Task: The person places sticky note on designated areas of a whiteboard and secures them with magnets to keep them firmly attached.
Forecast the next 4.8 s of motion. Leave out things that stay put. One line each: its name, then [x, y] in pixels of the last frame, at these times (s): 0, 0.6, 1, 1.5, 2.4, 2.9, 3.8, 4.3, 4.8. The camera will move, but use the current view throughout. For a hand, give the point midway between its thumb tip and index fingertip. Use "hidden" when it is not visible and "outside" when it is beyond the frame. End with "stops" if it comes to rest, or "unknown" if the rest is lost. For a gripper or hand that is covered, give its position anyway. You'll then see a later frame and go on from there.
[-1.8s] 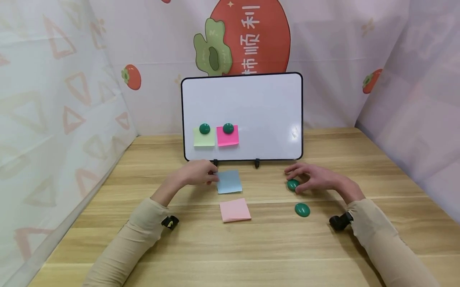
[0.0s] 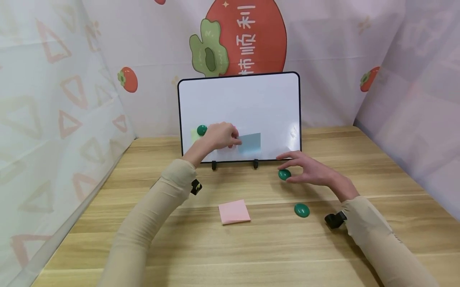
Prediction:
light blue sticky note: [249, 143] [252, 135] [251, 134] [250, 134] stops
round green magnet: [285, 174] [284, 175] [283, 176] [282, 172] [267, 151] [257, 138] [248, 127] stops
left hand: [239, 145] [242, 133] [242, 129] stops
right hand: [283, 177] [282, 178] [281, 178] [281, 175] [266, 154] [255, 140] [247, 127] stops

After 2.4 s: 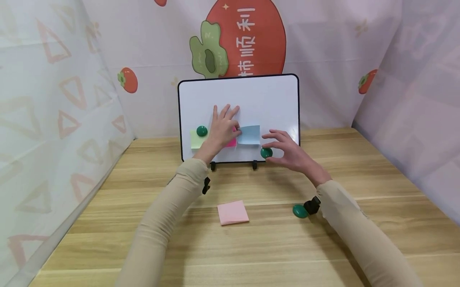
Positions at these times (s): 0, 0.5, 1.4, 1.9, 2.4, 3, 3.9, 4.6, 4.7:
round green magnet: [267, 152] [256, 139] [248, 128] stops
left hand: [239, 131] [240, 130] [240, 129] [240, 128] [240, 128] [235, 133] [231, 170] [222, 195] [220, 199]
right hand: [265, 154] [254, 141] [246, 128] [246, 128] [248, 127] [251, 136] [259, 151] [263, 165] [264, 168]

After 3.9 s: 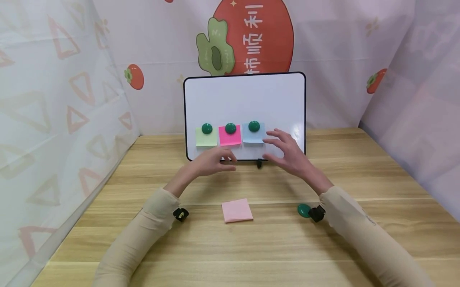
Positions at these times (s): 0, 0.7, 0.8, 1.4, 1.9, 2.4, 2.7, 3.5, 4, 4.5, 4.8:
pale pink sticky note: [237, 210] [237, 210] [237, 210] [237, 210] [237, 210] [235, 209] [235, 209] [232, 205] [231, 202] [232, 200] [236, 195]
left hand: [236, 168] [227, 193] [225, 197] [221, 208] [221, 209] [226, 206] [230, 203] [223, 203] [221, 202] [222, 199] [225, 196]
right hand: [264, 149] [269, 164] [270, 166] [277, 178] [280, 185] [282, 184] [282, 184] [283, 185] [284, 187] [288, 196] [292, 198]

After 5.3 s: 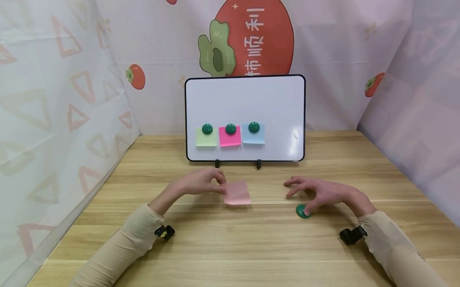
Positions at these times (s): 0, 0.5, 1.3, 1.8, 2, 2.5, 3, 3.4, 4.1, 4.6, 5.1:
pale pink sticky note: [236, 193] [236, 193] [236, 195] [238, 192] [241, 188] [253, 171] [266, 153] [274, 140] [279, 133] stops
round green magnet: [303, 211] [303, 211] [303, 210] [300, 205] [299, 203] [299, 201] [299, 202] [300, 202] [300, 202] [300, 202] [297, 191]
left hand: [225, 194] [225, 194] [225, 195] [227, 193] [230, 189] [241, 173] [255, 153] [265, 139] [273, 131] stops
right hand: [297, 206] [301, 210] [303, 213] [299, 208] [299, 204] stops

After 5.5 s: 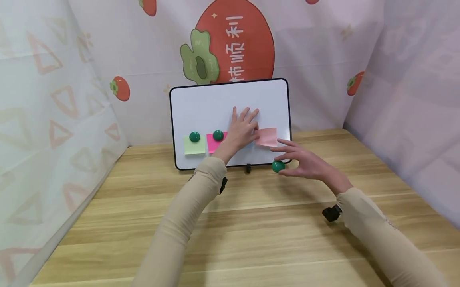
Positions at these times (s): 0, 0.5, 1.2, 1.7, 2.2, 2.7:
round green magnet: [278, 166] [272, 148] [267, 130] stops
right hand: [278, 169] [272, 149] [267, 131] stops

